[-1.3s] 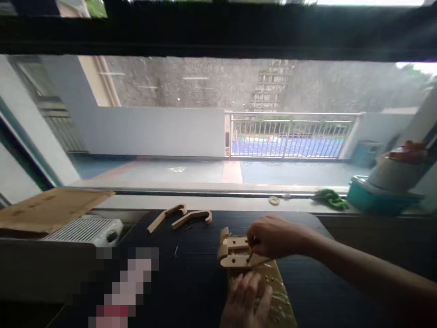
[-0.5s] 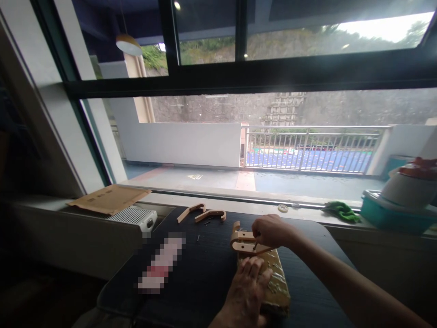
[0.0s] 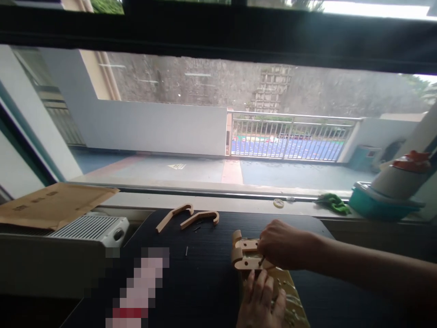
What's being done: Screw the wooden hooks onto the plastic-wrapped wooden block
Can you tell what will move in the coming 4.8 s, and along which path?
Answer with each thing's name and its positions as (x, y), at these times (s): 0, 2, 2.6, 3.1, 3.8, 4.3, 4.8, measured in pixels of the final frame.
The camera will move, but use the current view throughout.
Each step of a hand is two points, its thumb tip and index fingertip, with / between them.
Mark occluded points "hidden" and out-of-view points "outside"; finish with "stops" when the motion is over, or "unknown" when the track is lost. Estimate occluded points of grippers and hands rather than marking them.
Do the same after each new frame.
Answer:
small black-handled screwdriver: (262, 260) (265, 256) (264, 256) (268, 251) (269, 247) (268, 251) (267, 251)
left hand: (269, 306)/(286, 295) (284, 316)/(283, 294) (275, 310)/(285, 291) (284, 325)/(285, 290) outside/(285, 291) outside/(286, 291) (280, 326)/(285, 291)
right hand: (271, 251)/(274, 258) (271, 251)/(271, 255) (271, 248)/(270, 255) (274, 246)/(272, 249) (273, 245)/(269, 247) (269, 244)/(274, 247) (272, 242)/(273, 248)

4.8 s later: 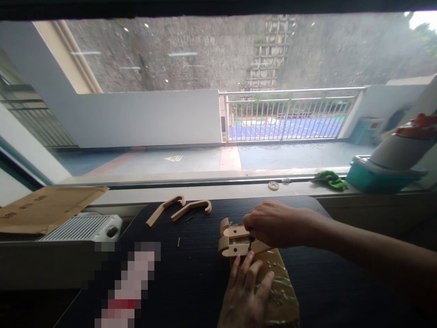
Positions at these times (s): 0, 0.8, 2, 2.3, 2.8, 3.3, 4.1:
left hand: (268, 306)/(273, 274) outside/(275, 276) (272, 311)/(273, 274) (271, 308)/(273, 274) unknown
right hand: (255, 231)/(258, 236) (249, 232)/(254, 235) (243, 242)/(249, 246) (241, 224)/(249, 227) (242, 225)/(251, 232) (243, 225)/(251, 227) (245, 229)/(251, 231)

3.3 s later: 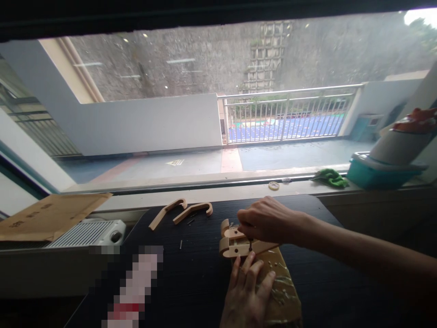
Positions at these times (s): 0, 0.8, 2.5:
left hand: (268, 306)/(274, 273) (277, 318)/(274, 273) unknown

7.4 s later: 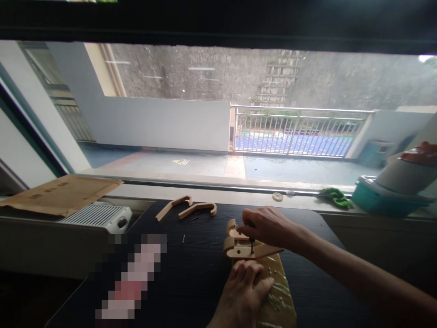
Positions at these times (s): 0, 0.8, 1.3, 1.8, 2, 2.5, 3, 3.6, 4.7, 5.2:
left hand: (276, 323)/(275, 282) outside/(275, 282) outside/(275, 281) outside/(274, 281) outside/(274, 281) outside/(274, 280) outside/(275, 282) outside/(275, 281) stops
right hand: (240, 228)/(250, 228) (256, 234)/(261, 239) (254, 233)/(262, 241) (263, 239)/(264, 248) (261, 236)/(264, 244) (262, 240)/(261, 251) (261, 240)/(259, 250) (262, 240)/(260, 245) (259, 235)/(264, 239) (260, 237)/(261, 244)

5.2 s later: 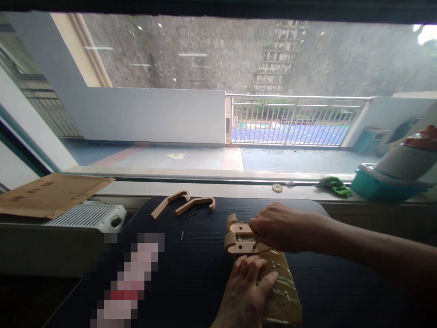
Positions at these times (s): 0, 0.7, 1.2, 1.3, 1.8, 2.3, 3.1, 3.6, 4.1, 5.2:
small black-handled screwdriver: (257, 240) (258, 239) (259, 235) (259, 236) (258, 236) (260, 233) (259, 233) (258, 235) (264, 234) (257, 240)
right hand: (264, 233)/(265, 239) (267, 233)/(265, 242) (265, 232)/(264, 234) (267, 231)/(267, 238) (257, 226)/(268, 230) (263, 227)/(267, 234) (258, 223)/(265, 229) (268, 229)/(268, 236) (270, 234)/(268, 234) (263, 234)/(263, 239)

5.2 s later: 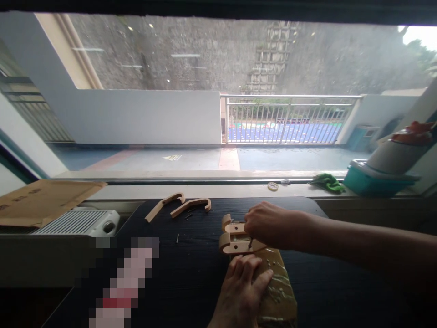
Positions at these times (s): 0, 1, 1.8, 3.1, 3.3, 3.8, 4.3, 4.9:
right hand: (257, 233)/(257, 237) (259, 234)/(262, 235) (257, 233)/(259, 233) (263, 228)/(260, 236) (262, 227)/(265, 234) (262, 228)/(261, 238) (254, 226)/(259, 229) (260, 228)/(270, 235)

